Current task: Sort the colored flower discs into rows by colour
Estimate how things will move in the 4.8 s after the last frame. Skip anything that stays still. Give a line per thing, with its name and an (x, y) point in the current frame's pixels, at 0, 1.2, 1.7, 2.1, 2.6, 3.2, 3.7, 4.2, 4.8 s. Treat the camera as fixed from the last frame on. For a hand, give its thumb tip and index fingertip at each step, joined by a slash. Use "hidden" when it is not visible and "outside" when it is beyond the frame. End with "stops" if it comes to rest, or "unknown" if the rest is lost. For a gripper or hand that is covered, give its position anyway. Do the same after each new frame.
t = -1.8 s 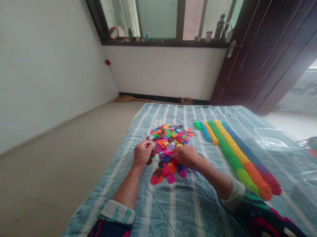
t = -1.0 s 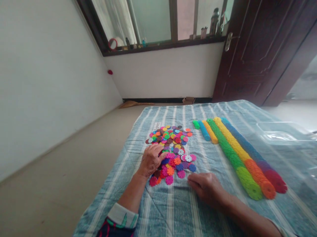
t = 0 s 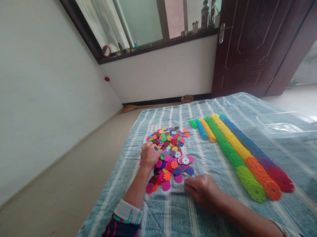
light blue flower disc: hidden (190, 140) (206, 134) (207, 134) (208, 134) (208, 137) stops
left hand: (159, 149)/(158, 148) (185, 140)/(187, 140) (202, 134)/(203, 135) (202, 136)/(202, 136) (203, 137)/(203, 137) (173, 142)/(175, 145) (168, 152)/(170, 150) (171, 153)/(169, 154) (167, 142)/(166, 144)
right hand: (188, 186)/(192, 194) (187, 174)/(187, 182) (188, 166)/(189, 173) (188, 167)/(188, 173) (188, 167)/(189, 173) (188, 169)/(190, 176) stops

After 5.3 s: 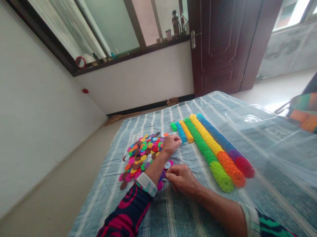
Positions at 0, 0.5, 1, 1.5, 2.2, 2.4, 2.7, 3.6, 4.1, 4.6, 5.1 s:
light blue flower disc: hidden hidden hidden hidden hidden hidden (159, 146) (165, 144) (185, 140) stops
left hand: (180, 142)/(181, 143) (182, 140)/(182, 140) (183, 142)/(182, 141) (160, 150)/(162, 147) (156, 152)/(158, 152) (159, 148)/(161, 148) (159, 150)/(160, 148) (163, 143)/(163, 143) (182, 139)/(184, 139) (164, 144)/(166, 144) (145, 155)/(147, 155)

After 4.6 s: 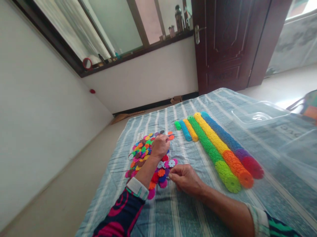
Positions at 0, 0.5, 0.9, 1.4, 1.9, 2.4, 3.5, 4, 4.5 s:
light blue flower disc: hidden hidden hidden hidden hidden hidden (155, 149) (188, 139) (188, 139)
left hand: (168, 142)/(170, 142) (150, 153)/(152, 153) (148, 156)/(149, 152) (145, 156)/(146, 157) (152, 155)/(153, 151) (151, 152)/(153, 152) (158, 147)/(160, 146) (186, 139)/(188, 139) (186, 140)/(185, 138)
right hand: (170, 177)/(171, 183) (169, 178)/(171, 184) (168, 180)/(172, 187) (169, 182)/(173, 189) (169, 182)/(173, 189) (168, 182)/(173, 189) (168, 178)/(170, 184) (169, 177)/(170, 182) (170, 177)/(169, 181)

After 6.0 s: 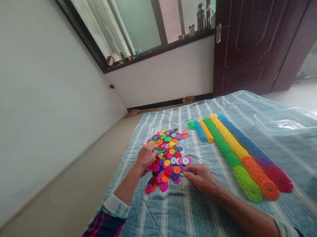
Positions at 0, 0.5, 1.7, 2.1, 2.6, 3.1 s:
light blue flower disc: hidden (161, 150) (206, 137) stops
left hand: (156, 151)/(159, 151) (159, 153)/(161, 156) (201, 136)/(201, 139) (202, 140)/(200, 140) stops

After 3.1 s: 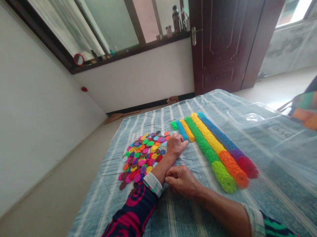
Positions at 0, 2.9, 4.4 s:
light blue flower disc: hidden (133, 145) (187, 140)
left hand: (186, 142)/(183, 143) (135, 141)/(134, 145) (187, 142)/(185, 140)

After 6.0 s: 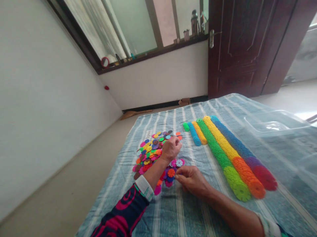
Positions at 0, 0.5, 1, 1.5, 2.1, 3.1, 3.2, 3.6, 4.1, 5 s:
left hand: (180, 144)/(179, 145) (157, 153)/(158, 152) (160, 158)/(162, 157) (142, 153)/(144, 152) (140, 153)/(140, 152) (151, 157)/(148, 148) (151, 158)/(148, 148) (146, 158)/(148, 152) (146, 157)/(149, 154) (146, 156)/(149, 155)
right hand: (175, 177)/(175, 182) (175, 179)/(176, 183) (175, 180)/(177, 185) (176, 182)/(178, 187) (160, 177)/(159, 167) (146, 194)/(147, 193) (148, 188)/(148, 181) (147, 188)/(152, 185) (150, 186)/(153, 181) (168, 164)/(166, 163)

